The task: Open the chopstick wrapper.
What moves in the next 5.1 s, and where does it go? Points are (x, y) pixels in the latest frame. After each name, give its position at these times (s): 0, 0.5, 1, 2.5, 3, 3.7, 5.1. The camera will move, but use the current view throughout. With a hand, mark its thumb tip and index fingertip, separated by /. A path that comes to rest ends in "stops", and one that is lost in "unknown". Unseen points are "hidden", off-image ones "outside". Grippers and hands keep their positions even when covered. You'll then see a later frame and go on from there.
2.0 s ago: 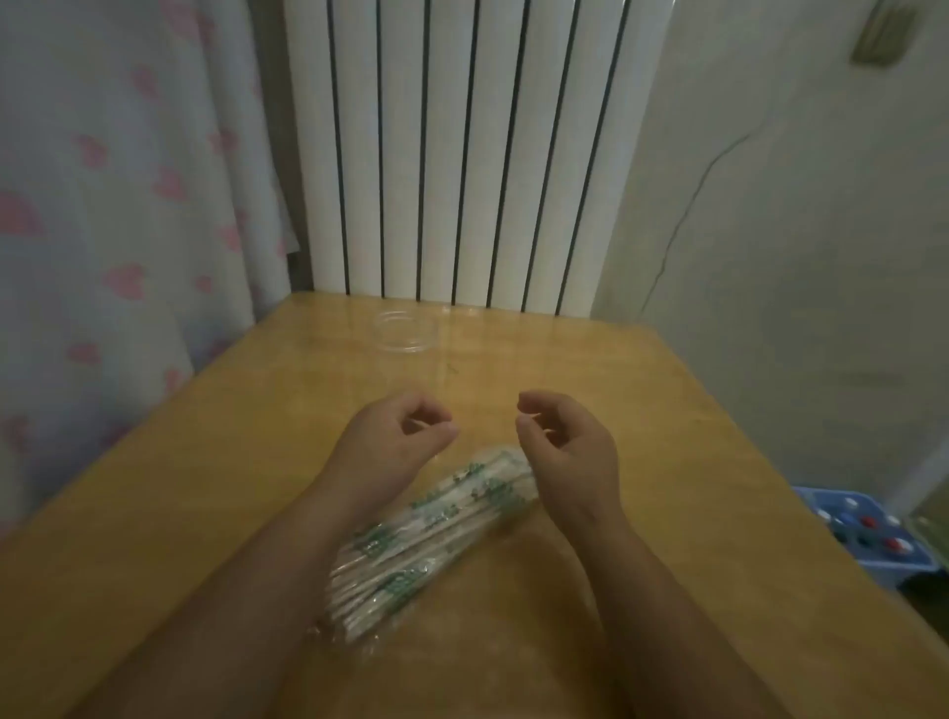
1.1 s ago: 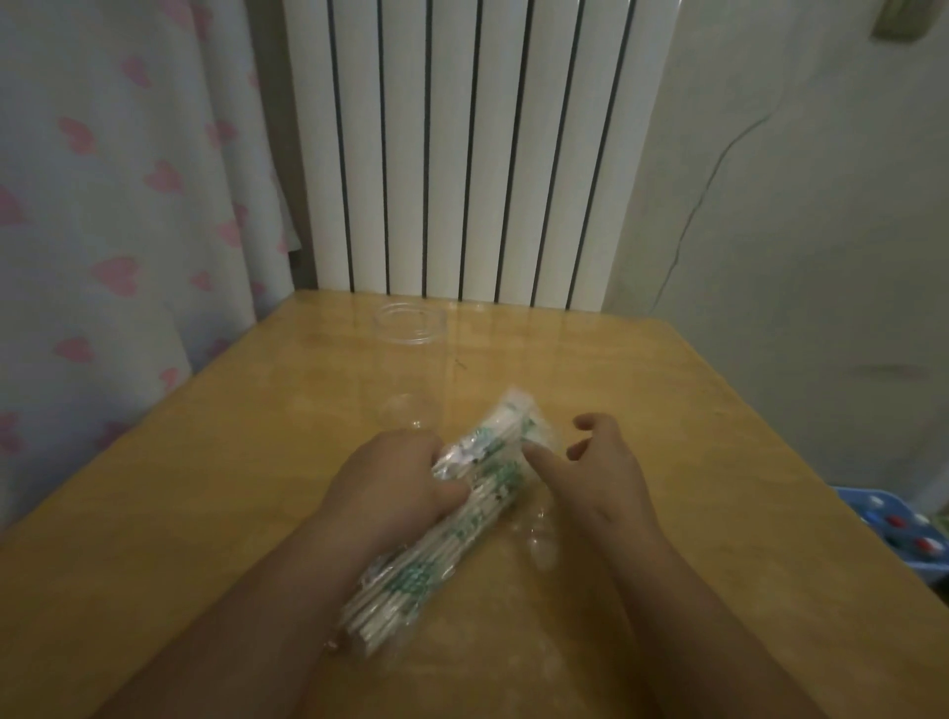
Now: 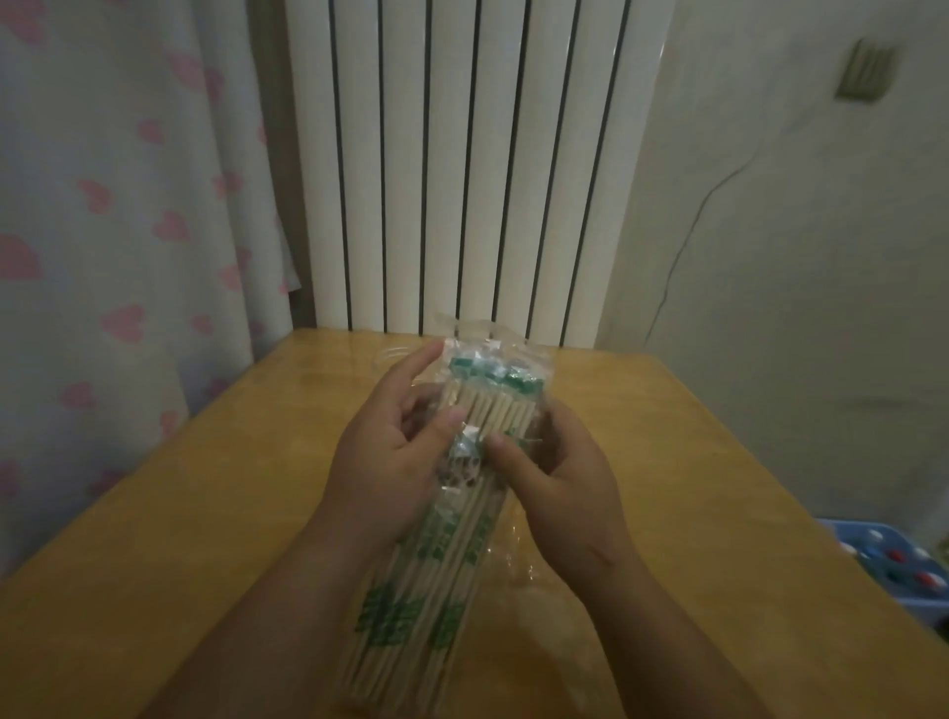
clear plastic bag of chopsticks: (452, 526) (439, 497) (470, 479) (477, 474) (469, 475) (473, 474) (387, 567)
left hand: (453, 408)/(443, 337) (447, 321)/(447, 270) (487, 309)/(499, 274) (466, 303)/(478, 304) (531, 357)/(526, 350) (509, 349)/(475, 268) (426, 509)/(435, 506)
right hand: (487, 435)/(503, 391) (491, 372)/(505, 336) (521, 324)/(522, 311) (558, 331)/(544, 332) (542, 328)/(546, 343) (552, 342)/(538, 330) (494, 475)/(498, 515)

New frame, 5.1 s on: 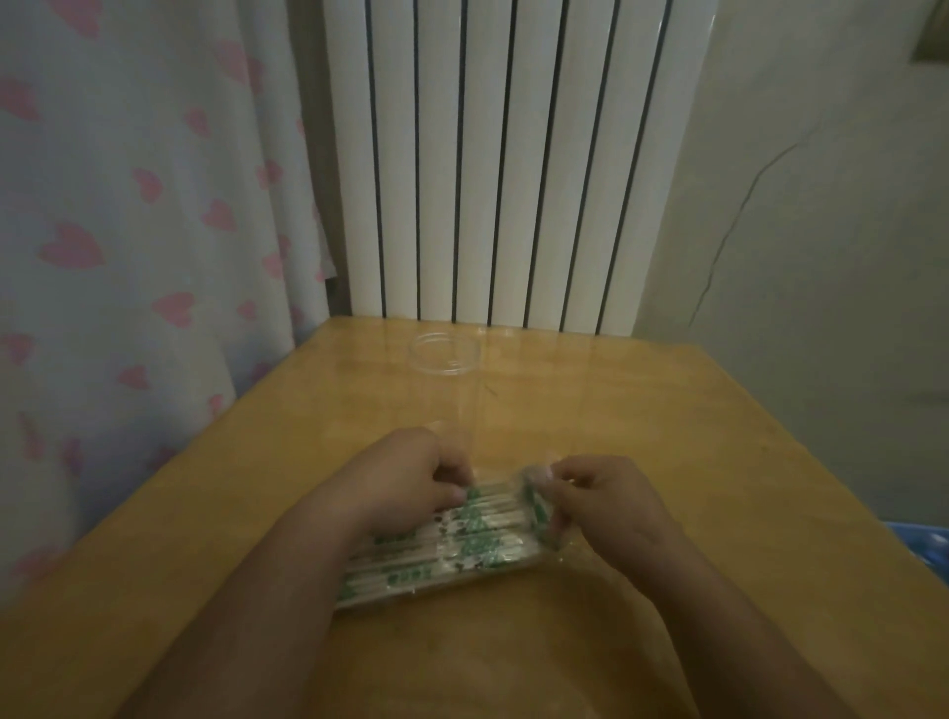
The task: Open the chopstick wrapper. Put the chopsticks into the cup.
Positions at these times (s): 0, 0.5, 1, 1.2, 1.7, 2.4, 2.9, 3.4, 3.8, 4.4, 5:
clear plastic bag of chopsticks: (430, 549) (414, 566) (401, 574) (401, 573) (400, 573) (399, 567) (396, 568) (384, 567) (389, 568) (384, 547) (391, 519)
bunch of wrapped chopsticks: hidden hidden hidden hidden hidden (453, 506) (466, 487) (470, 477) (514, 464) (561, 399) (599, 338)
left hand: (466, 493)/(475, 490) (470, 500)/(478, 499) (463, 488)/(475, 503) (463, 488)/(475, 505) (464, 490)/(476, 504) (458, 480)/(468, 495) (473, 508)/(465, 490) (446, 493)/(434, 501) (450, 489)/(428, 499) (442, 475)/(428, 491) (446, 401)/(392, 353)
right hand: (535, 461)/(540, 501) (512, 488)/(529, 525) (504, 532)/(493, 495) (504, 531)/(489, 502) (500, 511)/(498, 509) (515, 490)/(514, 505) (534, 464)/(525, 477) (549, 441)/(537, 452) (564, 434)/(555, 443) (551, 369)/(541, 398) (578, 309)/(558, 338)

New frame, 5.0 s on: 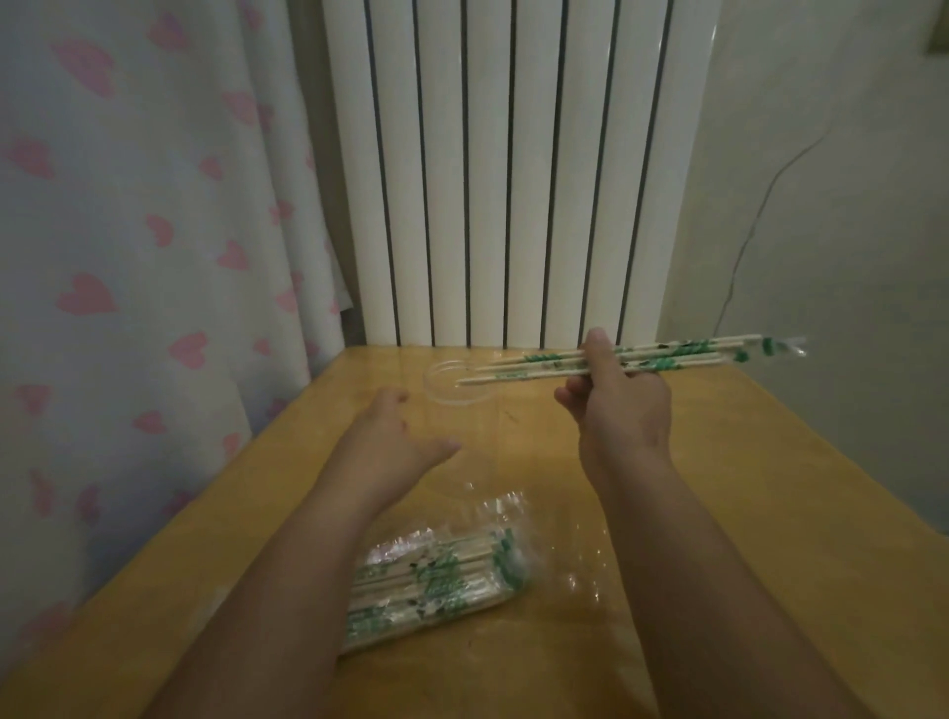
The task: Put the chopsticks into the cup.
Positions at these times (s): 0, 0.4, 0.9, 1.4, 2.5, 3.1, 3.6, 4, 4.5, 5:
clear plastic bag of chopsticks: (389, 593) (389, 593) (389, 593) (389, 593) (374, 645) (371, 652) (361, 648) (361, 648) (361, 641) (367, 638)
clear plastic cup: (461, 424) (469, 420) (484, 425) (476, 424) (469, 433) stops
bunch of wrapped chopsticks: (623, 360) (601, 360) (549, 363) (508, 384) (480, 394) stops
left hand: (463, 434)/(406, 385) (509, 417)/(433, 364) (517, 444)/(471, 366) (513, 436)/(461, 365) (442, 524)/(439, 526) (443, 505)/(435, 526) (445, 508)/(437, 527) (451, 518)/(444, 530) (446, 511)/(438, 526) (446, 510)/(436, 527)
right hand: (598, 331)/(578, 362) (561, 340)/(555, 348) (500, 367)/(512, 367) (526, 365)/(513, 351) (546, 530)/(527, 531) (502, 503)/(500, 553) (483, 555)/(478, 535) (470, 568)/(476, 543) (489, 547)/(491, 541) (501, 545)/(504, 545)

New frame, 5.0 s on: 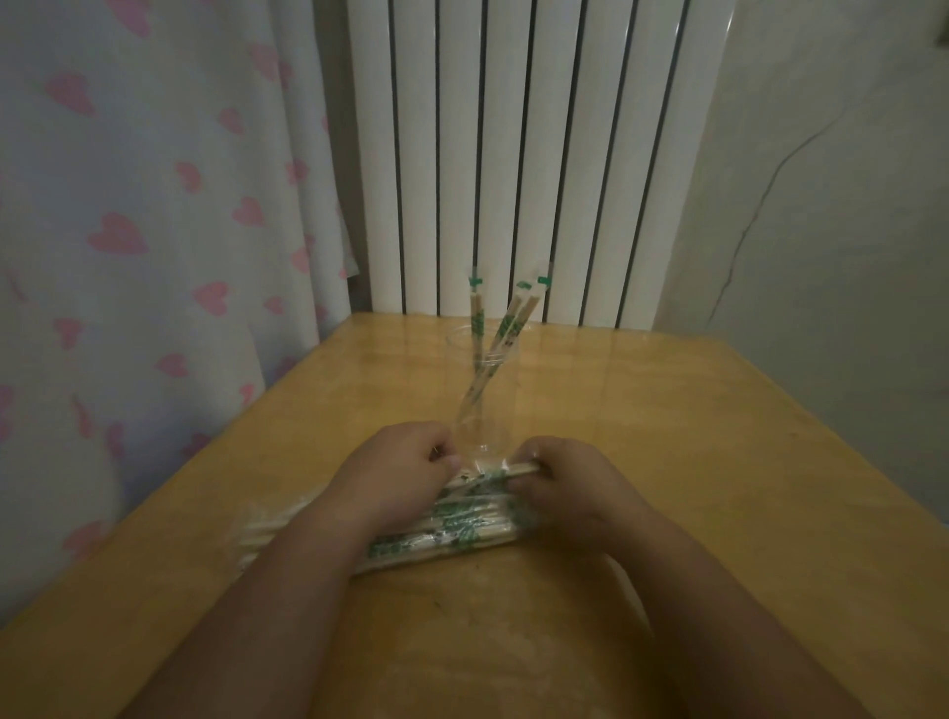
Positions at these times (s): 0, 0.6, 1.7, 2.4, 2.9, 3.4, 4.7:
bunch of wrapped chopsticks: (467, 479) (471, 474) (524, 439) (657, 405) (595, 404) (573, 385) (512, 324)
left hand: (459, 451)/(450, 466) (455, 447)/(445, 465) (477, 462)/(463, 475) (458, 450)/(451, 464) (462, 378)/(477, 370) (460, 378)/(475, 387) (514, 389)/(453, 336)
right hand: (509, 484)/(513, 483) (532, 465)/(523, 463) (548, 411)/(540, 424) (628, 382)/(615, 400) (566, 385)/(551, 398) (572, 363)/(569, 371) (534, 308)/(540, 303)

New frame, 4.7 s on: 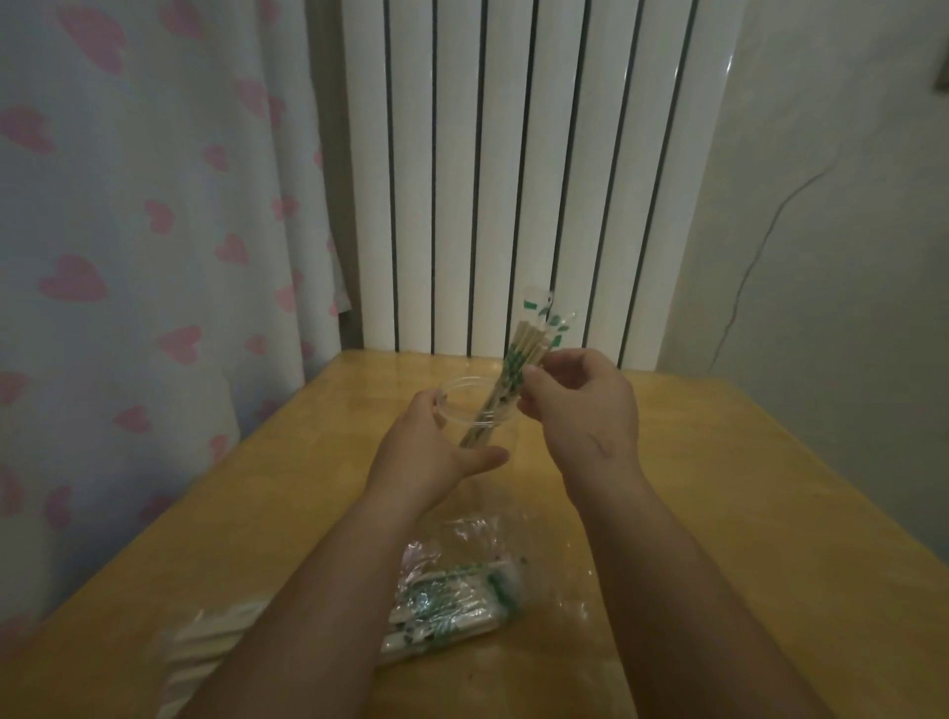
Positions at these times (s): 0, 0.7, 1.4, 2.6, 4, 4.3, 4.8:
clear plastic bag of chopsticks: (400, 615) (400, 615) (356, 651) (368, 660) (369, 654) (371, 644) (372, 621)
bunch of wrapped chopsticks: hidden hidden hidden hidden (449, 584) (457, 568) (509, 529)
left hand: (513, 452)/(446, 388) (467, 474)/(438, 442) (431, 567)/(428, 579) (455, 567)/(455, 578) (453, 558)/(445, 573) (447, 541)/(441, 557) (423, 509)/(439, 503)
right hand: (535, 364)/(542, 358) (578, 473)/(561, 474) (523, 557)/(513, 553) (480, 632)/(472, 615) (499, 587)/(528, 604) (515, 561)/(504, 569) (628, 487)/(632, 534)

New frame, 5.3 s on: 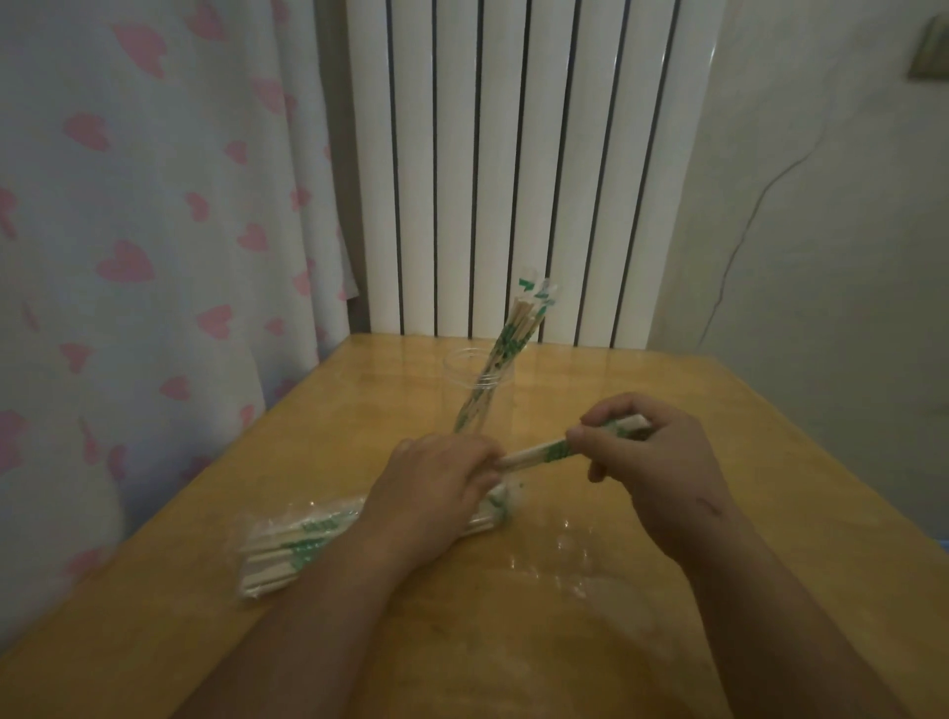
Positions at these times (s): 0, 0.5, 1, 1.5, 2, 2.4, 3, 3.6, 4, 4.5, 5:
clear plastic bag of chopsticks: (348, 537) (348, 537) (348, 537) (348, 537) (348, 537) (348, 537) (389, 539) (402, 560) (396, 561) (396, 566) (402, 554)
bunch of wrapped chopsticks: (541, 454) (555, 434) (599, 304) (563, 279) (501, 335) (506, 343) hidden hidden hidden hidden hidden
bunch of wrapped chopsticks: hidden hidden hidden hidden hidden hidden hidden hidden hidden (461, 522) (469, 504)
left hand: (504, 464)/(509, 448) (490, 442)/(494, 421) (462, 426)/(426, 357) (506, 410)/(448, 355) (507, 413)/(445, 356) (502, 417)/(443, 356) (420, 487)/(439, 471) (454, 494)/(454, 499) (456, 495)/(457, 495) (459, 493)/(461, 503) (458, 479)/(454, 489)
right hand: (568, 433)/(581, 431) (532, 425)/(548, 428) (589, 284)/(595, 295) (531, 267)/(546, 287) (492, 292)/(517, 293) (539, 325)/(557, 327) (528, 498)/(516, 498) (479, 544)/(483, 521) (482, 525)/(488, 521) (479, 548)/(503, 548) (533, 500)/(532, 511)

